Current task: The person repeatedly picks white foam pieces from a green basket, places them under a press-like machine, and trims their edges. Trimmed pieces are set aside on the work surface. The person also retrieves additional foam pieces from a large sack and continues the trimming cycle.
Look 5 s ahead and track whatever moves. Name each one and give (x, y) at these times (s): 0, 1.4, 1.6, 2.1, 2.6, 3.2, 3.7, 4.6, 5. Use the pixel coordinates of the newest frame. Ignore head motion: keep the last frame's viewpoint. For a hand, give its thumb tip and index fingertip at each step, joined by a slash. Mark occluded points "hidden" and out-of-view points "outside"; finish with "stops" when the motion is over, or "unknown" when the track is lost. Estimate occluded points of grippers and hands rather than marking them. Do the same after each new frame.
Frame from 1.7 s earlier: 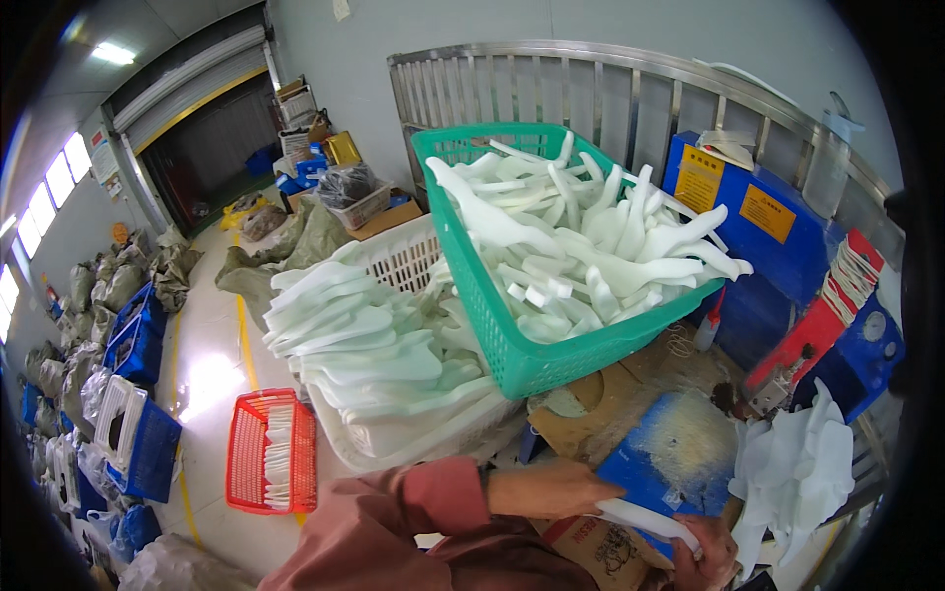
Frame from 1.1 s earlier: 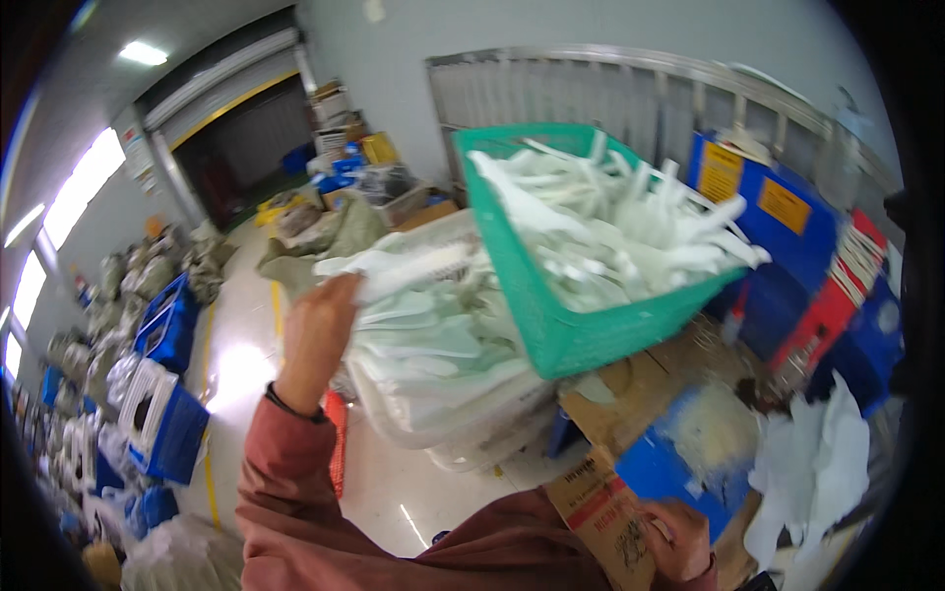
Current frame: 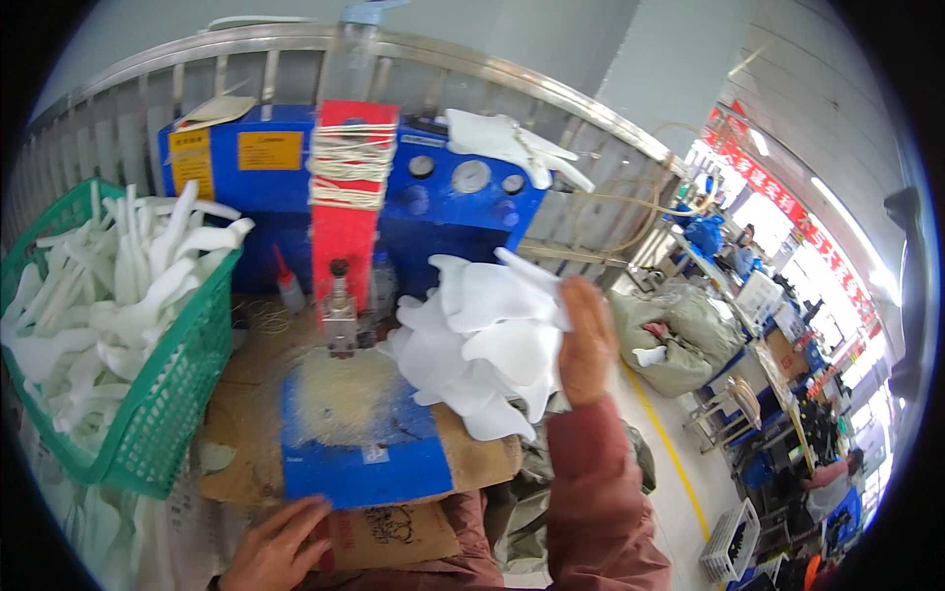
flat white foam sheet: (536, 281) (264, 427) (270, 423) (293, 410) (311, 398) (337, 379) (330, 385) (363, 393) (380, 403)
left hand: (328, 550)/(325, 509) (230, 445)/(213, 405) (235, 442)/(220, 404) (251, 422)/(241, 387) (271, 407)/(263, 375) (294, 389)/(292, 362) (282, 394)/(279, 366) (314, 400)/(307, 369) (332, 409)/(322, 373)
right hand: (566, 328)/(555, 292) (331, 399)/(322, 386) (336, 396)/(328, 386) (355, 382)/(348, 369) (376, 375)/(369, 365) (401, 354)/(395, 345) (396, 359)/(389, 353) (431, 376)/(422, 367) (449, 388)/(440, 377)

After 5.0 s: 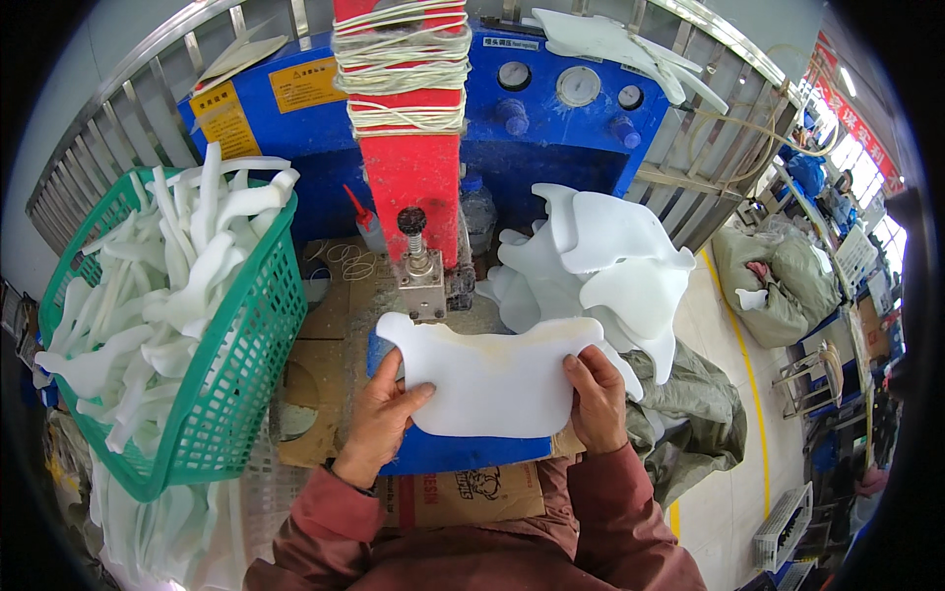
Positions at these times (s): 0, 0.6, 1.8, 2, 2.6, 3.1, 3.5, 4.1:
flat white foam sheet: (490, 380) (522, 391) (456, 442) stops
curved white foam strip: hidden hidden hidden (217, 261) (30, 289) (406, 470) (431, 483) (450, 438)
left hand: (433, 386)/(420, 341) (464, 395)/(456, 351) (149, 379)/(155, 327) (221, 280)/(213, 242) (35, 310)/(18, 260) (374, 469)/(371, 416) (396, 476)/(400, 444) (373, 443)/(372, 427)
right hand: (570, 359)/(560, 344) (599, 374)/(589, 362) (535, 427)/(538, 417) (537, 432)/(537, 421) (530, 427)/(529, 413) (441, 520)/(434, 461) (456, 524)/(443, 470) (464, 480)/(445, 438)

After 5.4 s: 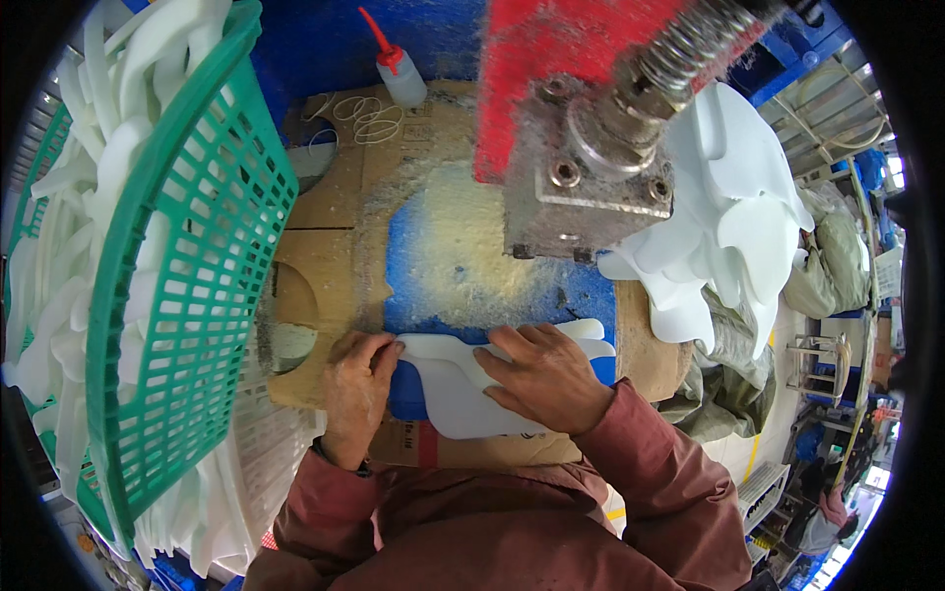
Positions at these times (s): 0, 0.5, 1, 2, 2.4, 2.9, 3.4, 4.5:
flat white foam sheet: (495, 392) (495, 395) (514, 393) (510, 390) (498, 384) (500, 383) (498, 385) (528, 371)
curved white foam strip: (499, 363) (494, 356) (506, 364) (503, 361) (495, 357) (495, 357) (494, 358) (516, 328)
left hand: (396, 350)/(389, 344) (448, 360)/(453, 343) (485, 376)/(486, 359) (488, 373)/(486, 354) (542, 376)/(548, 355) (535, 372)/(544, 349) (537, 372)/(545, 349) (550, 344)/(545, 306)
right hand: (498, 393)/(485, 356) (497, 381)/(483, 353) (569, 360)/(571, 343) (558, 336)/(558, 328) (579, 338)/(586, 321) (592, 337)/(593, 328) (590, 326)/(594, 323) (596, 311)/(595, 294)

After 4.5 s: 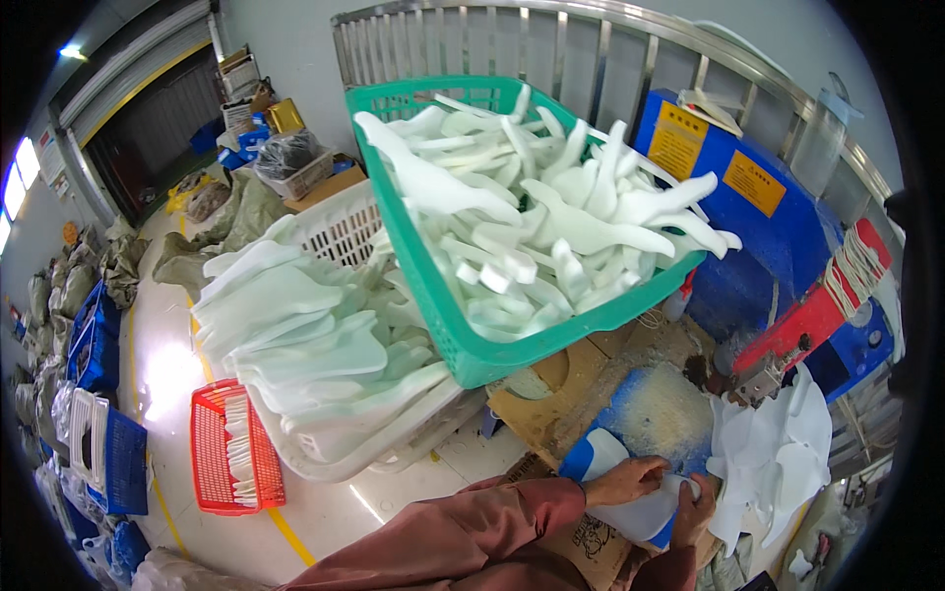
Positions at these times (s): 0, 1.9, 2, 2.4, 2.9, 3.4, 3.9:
flat white foam sheet: (806, 418) (806, 418) (806, 418) (804, 423) (860, 432) (632, 478) (616, 448)
right hand: (687, 486)/(691, 477) (789, 490)/(801, 478) (795, 467)/(816, 450) (768, 430)/(782, 412) (844, 474)/(858, 448) (730, 513)/(752, 493) (670, 461)/(680, 438)

